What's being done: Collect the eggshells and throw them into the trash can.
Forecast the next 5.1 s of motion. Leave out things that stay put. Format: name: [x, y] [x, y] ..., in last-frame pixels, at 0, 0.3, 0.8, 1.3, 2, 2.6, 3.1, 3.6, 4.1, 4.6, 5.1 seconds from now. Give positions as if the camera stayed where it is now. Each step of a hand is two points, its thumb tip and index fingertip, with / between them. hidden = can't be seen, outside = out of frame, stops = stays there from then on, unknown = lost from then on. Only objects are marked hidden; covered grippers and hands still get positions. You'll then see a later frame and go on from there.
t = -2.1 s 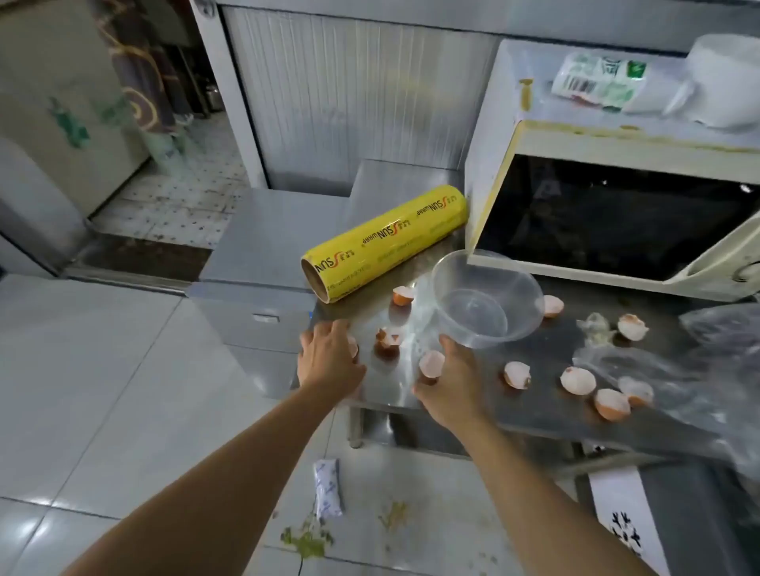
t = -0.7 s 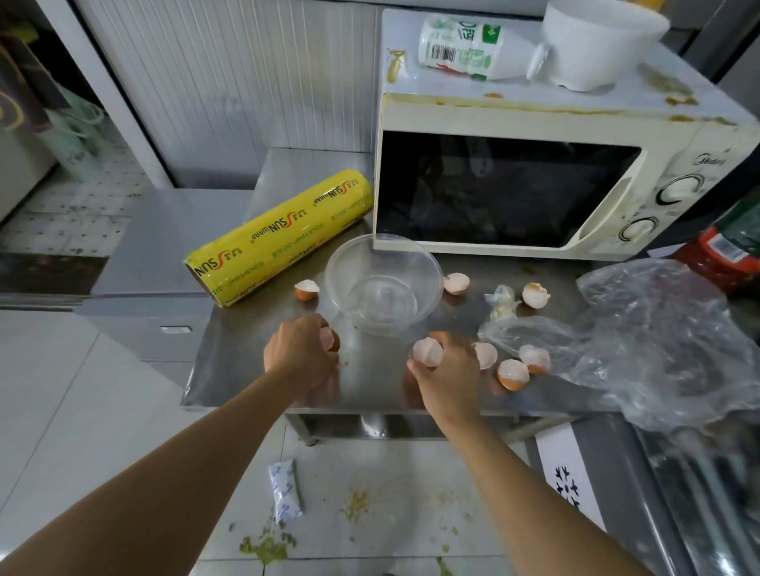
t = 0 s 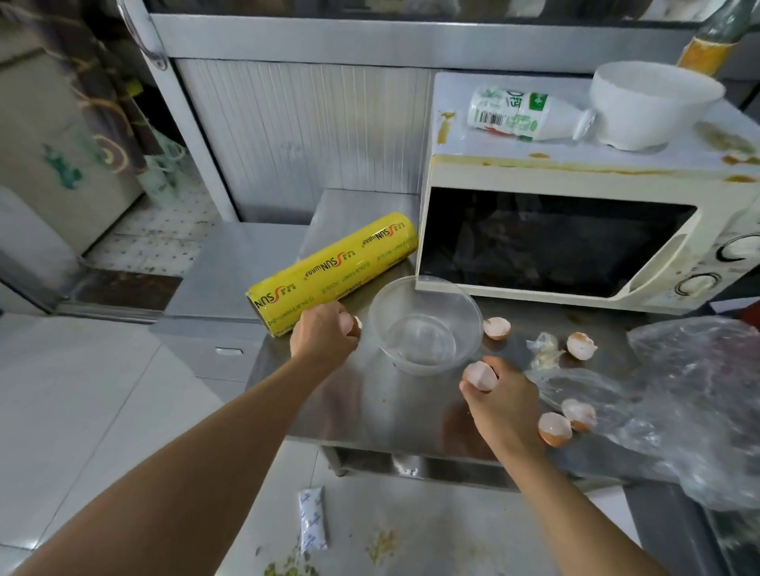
brown eggshell half: [346, 322] [352, 304] [350, 314] [400, 290] [525, 309] [525, 321] [526, 330] [522, 378] [518, 397] [504, 387] [509, 385]
brown eggshell half: [480, 376] [485, 360] [497, 372] [555, 356] [622, 334] [579, 341] [582, 335] [589, 392] [554, 424] [565, 418] [554, 375]
left hand: [354, 334]/[346, 318] [353, 313]/[351, 303] [354, 327]/[350, 311] [410, 300]/[401, 279] [524, 318]/[517, 307] [506, 336]/[501, 314] [519, 336]/[519, 326] [532, 398]/[528, 379] [522, 403]/[520, 386] [507, 410]/[505, 385] [523, 407]/[508, 376]
right hand: [466, 376]/[474, 365] [471, 356]/[478, 351] [483, 365]/[496, 363] [539, 352]/[552, 344] [605, 333]/[612, 333] [580, 343]/[586, 327] [573, 340]/[587, 327] [568, 398]/[590, 381] [546, 423]/[566, 399] [544, 419]/[569, 401] [529, 382]/[552, 354]

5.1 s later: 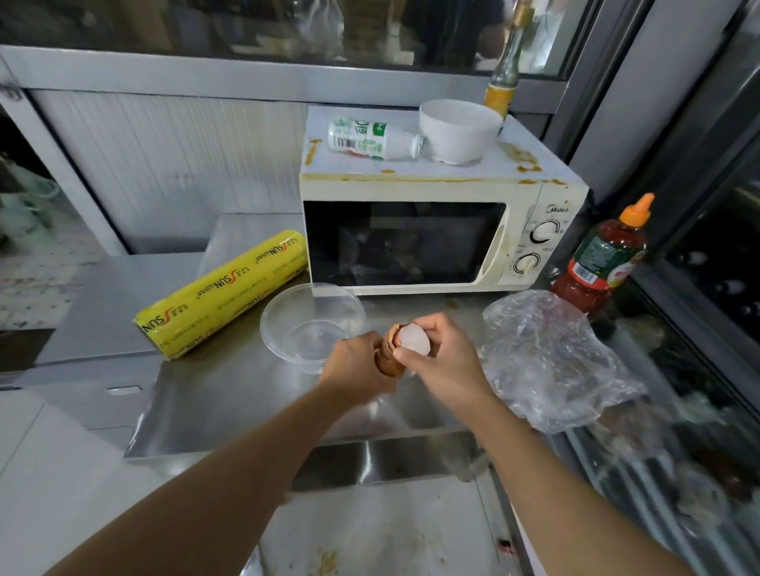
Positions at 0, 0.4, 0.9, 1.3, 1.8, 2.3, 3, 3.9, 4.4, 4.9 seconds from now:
brown eggshell half: [387, 360] [386, 383] [394, 386] [396, 386] [394, 374] [390, 372] [380, 368] [416, 343] [451, 365] [521, 407]
brown eggshell half: [411, 341] [406, 363] [409, 367] [409, 369] [407, 359] [403, 356] [392, 350] [432, 325] [462, 342] [538, 381]
brown eggshell half: [454, 376] [454, 376] [454, 376] [454, 376] [452, 370] [449, 367] [440, 367] [468, 302] [485, 341] [571, 388]
left hand: [399, 375]/[386, 353] [399, 391]/[387, 366] [409, 394]/[400, 366] [412, 392]/[399, 364] [408, 381]/[395, 361] [405, 380]/[391, 356] [395, 377]/[380, 355] [431, 359]/[422, 331] [464, 386]/[457, 348] [540, 442]/[528, 382]
right hand: [393, 350]/[409, 325] [389, 377]/[399, 350] [426, 397]/[442, 365] [445, 414]/[465, 387] [440, 380]/[458, 353] [436, 371]/[454, 354] [421, 361]/[448, 345] [451, 303]/[462, 288] [472, 348]/[474, 317] [553, 396]/[562, 360]

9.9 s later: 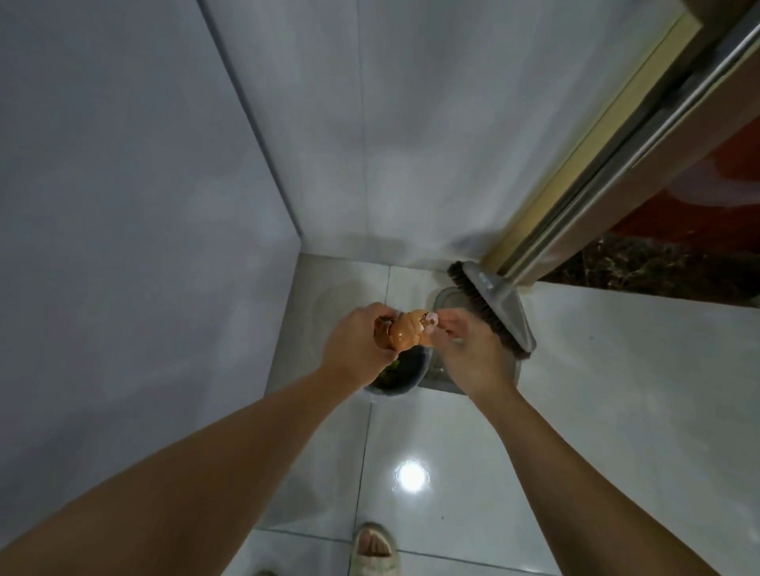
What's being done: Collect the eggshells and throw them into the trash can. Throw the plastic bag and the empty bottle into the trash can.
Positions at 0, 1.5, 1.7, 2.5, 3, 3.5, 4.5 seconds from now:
left hand: [404, 350]/[398, 320] [204, 517]/[172, 358] unknown
right hand: [427, 325]/[432, 314] [332, 483]/[434, 333] unknown

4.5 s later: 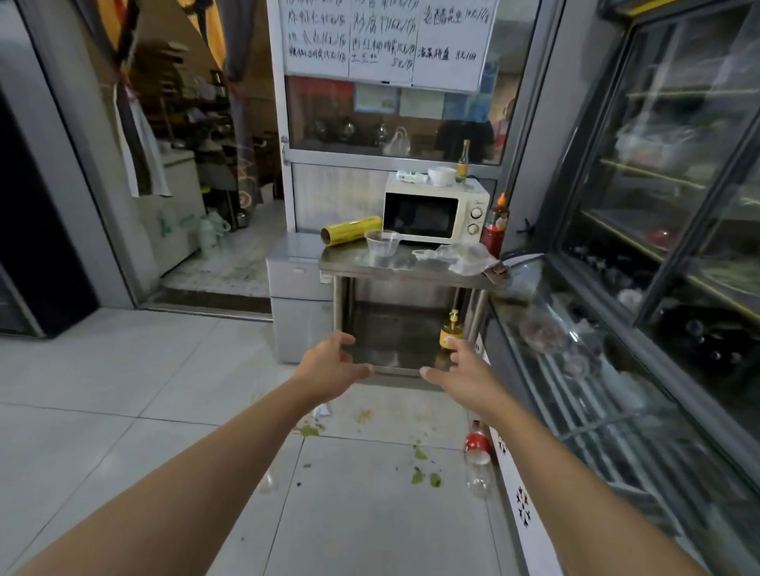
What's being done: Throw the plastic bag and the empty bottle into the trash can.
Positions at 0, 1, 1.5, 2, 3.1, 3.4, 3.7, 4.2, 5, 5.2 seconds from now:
clear plastic bag: [463, 258] [463, 258] [463, 258] [463, 258] [466, 258] [464, 261] [463, 260] [453, 243] [449, 200] [447, 192]
crumpled stained tissue: hidden [427, 254] [427, 254] [427, 254] [430, 253] [430, 256] [429, 257] [429, 229] [412, 187] [410, 180]
left hand: [371, 366]/[355, 339] [396, 239]/[390, 230] [425, 232]/[419, 226] [429, 235]/[426, 231] [432, 249]/[430, 246] [433, 252]/[430, 248] [423, 252]/[425, 250] [421, 224]/[426, 224] [404, 183]/[408, 185] [400, 175]/[404, 179]
right hand: [419, 365]/[444, 336] [421, 253]/[438, 245] [446, 241]/[459, 236] [450, 252]/[464, 243] [473, 251]/[472, 248] [473, 256]/[469, 253] [469, 255]/[467, 253] [467, 232]/[467, 233] [465, 195]/[461, 196] [464, 188]/[459, 188]

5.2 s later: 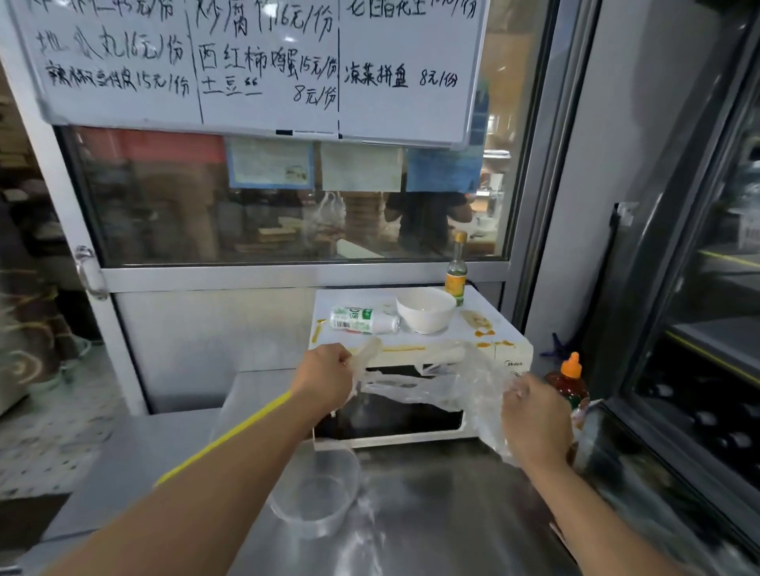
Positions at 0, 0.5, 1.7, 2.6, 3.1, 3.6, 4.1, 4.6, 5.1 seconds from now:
clear plastic bag: [465, 386] [460, 349] [471, 345] [480, 353] [606, 456] outside hidden hidden hidden
white bottle with green label: [363, 319] [363, 319] [367, 320] [367, 320] [397, 427] [474, 572] outside hidden hidden
crumpled stained tissue: [365, 355] [358, 333] hidden [372, 350] [431, 466] outside outside hidden hidden
left hand: [338, 361]/[349, 361] [339, 316]/[351, 315] [357, 327]/[359, 303] [363, 343]/[348, 310] [390, 468]/[368, 412] outside/[433, 545] outside unknown
right hand: [520, 392]/[515, 405] [500, 360]/[499, 361] [496, 357]/[489, 360] [539, 376]/[533, 380] [705, 509]/[699, 512] outside unknown

